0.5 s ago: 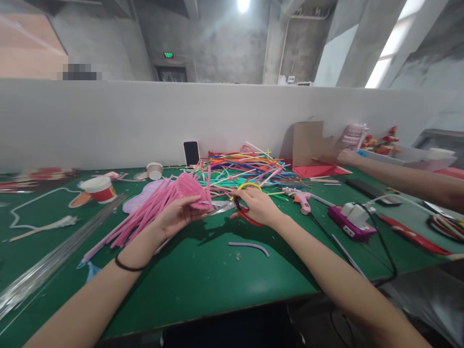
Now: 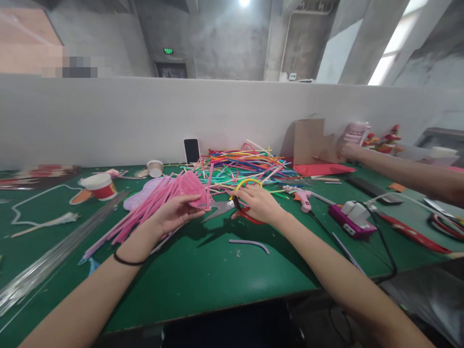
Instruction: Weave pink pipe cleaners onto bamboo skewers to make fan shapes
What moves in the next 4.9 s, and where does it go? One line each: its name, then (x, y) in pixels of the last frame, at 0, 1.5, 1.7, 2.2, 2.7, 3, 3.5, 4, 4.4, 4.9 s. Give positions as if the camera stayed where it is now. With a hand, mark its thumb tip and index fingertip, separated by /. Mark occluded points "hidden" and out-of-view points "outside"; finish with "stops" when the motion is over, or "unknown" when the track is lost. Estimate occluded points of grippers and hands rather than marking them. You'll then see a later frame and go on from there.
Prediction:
pink woven pipe cleaner fan: (193, 189) (189, 184) (188, 182) (189, 183) (186, 183) (170, 176) (187, 183) (193, 188) stops
scissors with red and yellow handles: (235, 203) (234, 207) (234, 206) (234, 208) (244, 203) (242, 204) (254, 210) stops
left hand: (199, 200)/(202, 199) (200, 196)/(202, 198) (199, 195)/(202, 197) (201, 196)/(203, 196) (199, 193)/(200, 192) (190, 183)/(188, 183) (207, 193)/(205, 191) (211, 199)/(211, 198) stops
right hand: (231, 220)/(230, 196) (230, 216)/(235, 205) (229, 213)/(238, 198) (240, 210)/(239, 204) (237, 203)/(247, 199) (235, 206)/(248, 203) (217, 197)/(215, 202) (218, 204)/(219, 207) (218, 204)/(221, 208) (215, 205)/(217, 210)

